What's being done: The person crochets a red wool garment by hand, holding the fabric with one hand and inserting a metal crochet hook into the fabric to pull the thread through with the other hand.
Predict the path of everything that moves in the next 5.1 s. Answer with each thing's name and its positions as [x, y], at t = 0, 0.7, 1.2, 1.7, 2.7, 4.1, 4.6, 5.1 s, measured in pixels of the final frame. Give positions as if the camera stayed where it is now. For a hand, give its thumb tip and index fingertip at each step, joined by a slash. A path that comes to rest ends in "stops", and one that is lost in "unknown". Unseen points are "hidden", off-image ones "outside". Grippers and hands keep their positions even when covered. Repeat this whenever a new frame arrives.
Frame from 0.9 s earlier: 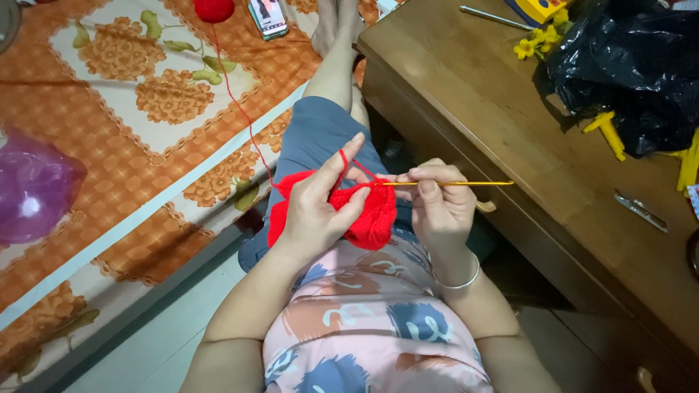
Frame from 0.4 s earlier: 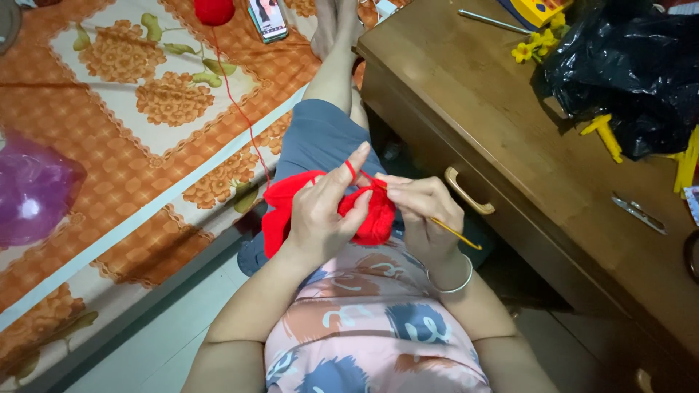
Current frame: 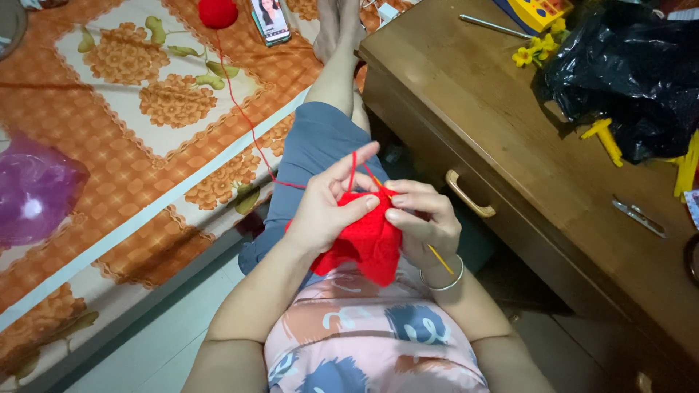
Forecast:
red crocheted wool garment: [356, 235] [354, 227] [344, 208] [356, 224] [342, 237] [349, 222] [348, 218] [346, 215]
gold metal crochet hook: [408, 218] [434, 192] [435, 195] [432, 195] [443, 181] [427, 177] [441, 186] [424, 215]
left hand: [378, 202]/[372, 144] [374, 196]/[380, 154] [385, 188]/[389, 169] [387, 197]/[370, 144] [368, 211]/[385, 173] [377, 197]/[378, 151] [375, 197]/[377, 150] [372, 191]/[377, 149]
right hand: [391, 212]/[384, 216] [433, 189]/[420, 187] [415, 175]/[410, 173] [414, 190]/[412, 185] [445, 175]/[424, 180] [428, 173]/[417, 162] [433, 180]/[417, 169] [403, 200]/[391, 196]

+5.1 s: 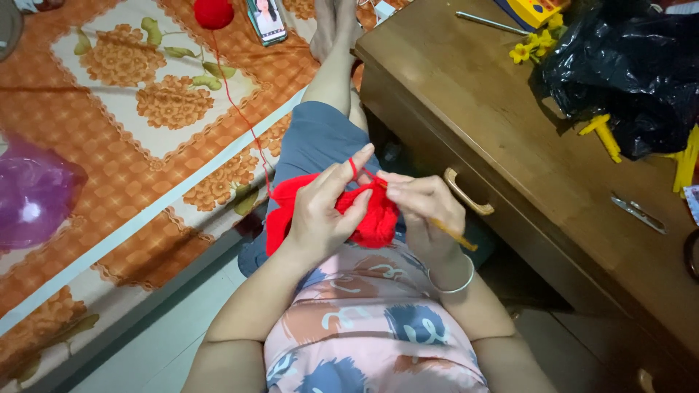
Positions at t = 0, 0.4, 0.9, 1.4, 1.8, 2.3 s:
red crocheted wool garment: [343, 214] [359, 232] [359, 226] [363, 218] [355, 214] [364, 213]
gold metal crochet hook: [421, 213] [427, 221] [434, 185] [439, 179] [418, 199] [417, 170]
left hand: [369, 190]/[372, 147] [377, 197]/[374, 147] [374, 196]/[380, 160] [375, 192]/[374, 151] [372, 177]/[367, 144] [370, 188]/[354, 138]
right hand: [400, 198]/[387, 194] [402, 214]/[397, 214] [437, 185]/[423, 179] [432, 175]/[424, 166] [401, 186]/[398, 183] [421, 174]/[424, 158]

